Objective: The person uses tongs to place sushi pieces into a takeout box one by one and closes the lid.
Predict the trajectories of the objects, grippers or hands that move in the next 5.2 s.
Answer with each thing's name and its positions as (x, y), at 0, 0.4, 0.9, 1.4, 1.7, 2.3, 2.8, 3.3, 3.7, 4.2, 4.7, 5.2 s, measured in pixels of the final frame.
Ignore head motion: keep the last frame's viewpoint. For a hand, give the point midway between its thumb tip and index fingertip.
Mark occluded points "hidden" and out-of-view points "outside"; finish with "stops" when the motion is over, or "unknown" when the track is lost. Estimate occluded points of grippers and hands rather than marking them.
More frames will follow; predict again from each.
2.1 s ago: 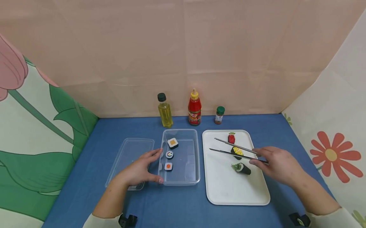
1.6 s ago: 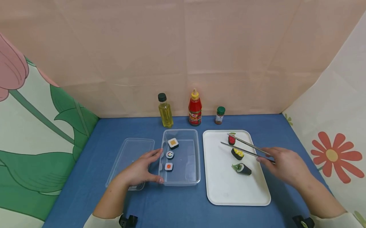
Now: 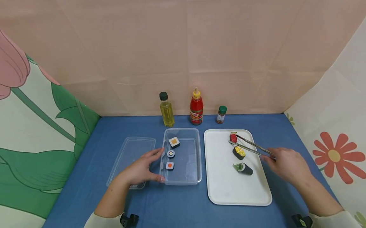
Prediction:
metal tongs: (255, 148) (254, 147) (251, 145) (245, 143) (242, 142) (234, 140) (224, 140) (216, 140) (210, 140) (206, 138) (202, 135) (199, 132)
red-topped sushi piece: (233, 137) (233, 136) (228, 136) (221, 135) (217, 134) (208, 133) (198, 135) (191, 137) (187, 138) (185, 139) stops
right hand: (262, 157) (262, 156) (258, 153) (252, 151) (250, 149) (242, 146) (232, 145) (222, 146) (216, 145) (212, 143) (207, 136) (205, 133)

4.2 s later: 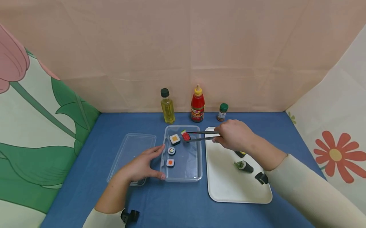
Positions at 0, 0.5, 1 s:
metal tongs: (207, 136) (203, 133) (201, 130)
right hand: (213, 141) (208, 134) (206, 131)

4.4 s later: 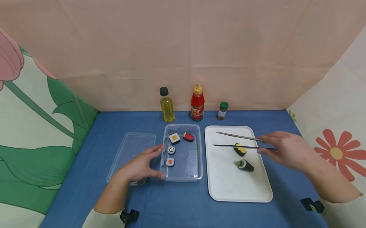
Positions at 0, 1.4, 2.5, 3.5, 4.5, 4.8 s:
metal tongs: (245, 142) (267, 154) (260, 147) (240, 140) (220, 134) (214, 136)
yellow corn sushi piece: (240, 149) (240, 149) (234, 144) (214, 140) (194, 138) (190, 140)
right hand: (254, 147) (277, 160) (271, 153) (250, 143) (229, 137) (222, 137)

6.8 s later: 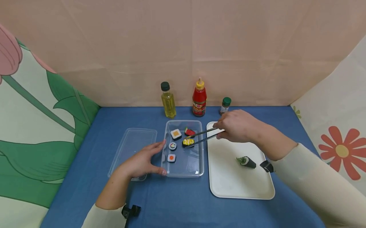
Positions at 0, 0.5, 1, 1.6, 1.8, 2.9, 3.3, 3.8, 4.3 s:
metal tongs: (206, 135) (213, 135) (224, 141) (238, 146) (242, 148) (269, 159) (273, 163) (278, 167) (281, 168)
right hand: (214, 135) (225, 136) (235, 143) (250, 151) (255, 152) (278, 165) (284, 169) (290, 174) (293, 175)

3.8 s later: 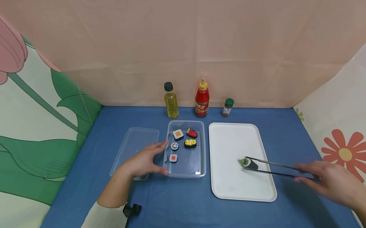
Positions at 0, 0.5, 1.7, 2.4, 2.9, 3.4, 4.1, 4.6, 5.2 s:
metal tongs: (280, 169) (283, 170) (264, 158) (251, 153) (238, 149) (226, 149) (213, 148) (208, 146) (206, 147)
cone-shaped sushi hand roll: (249, 164) (249, 164) (228, 154) (215, 150) (203, 149) (196, 151) (188, 154) stops
right hand: (292, 176) (296, 178) (273, 166) (261, 158) (249, 154) (236, 151) (221, 149) (217, 147) (214, 148)

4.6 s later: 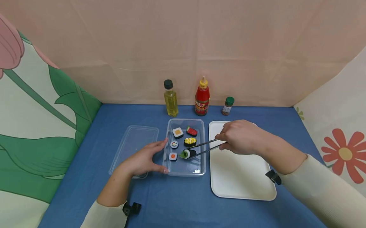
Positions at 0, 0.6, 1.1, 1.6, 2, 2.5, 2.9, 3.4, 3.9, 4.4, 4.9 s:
metal tongs: (208, 146) (206, 146) (211, 148) (222, 148) (231, 151) (237, 153) (245, 154) (259, 152) (280, 150) (290, 152) (290, 153)
right hand: (217, 147) (214, 147) (221, 148) (232, 150) (241, 154) (246, 160) (257, 163) (271, 164) (289, 163) (297, 164) (298, 166)

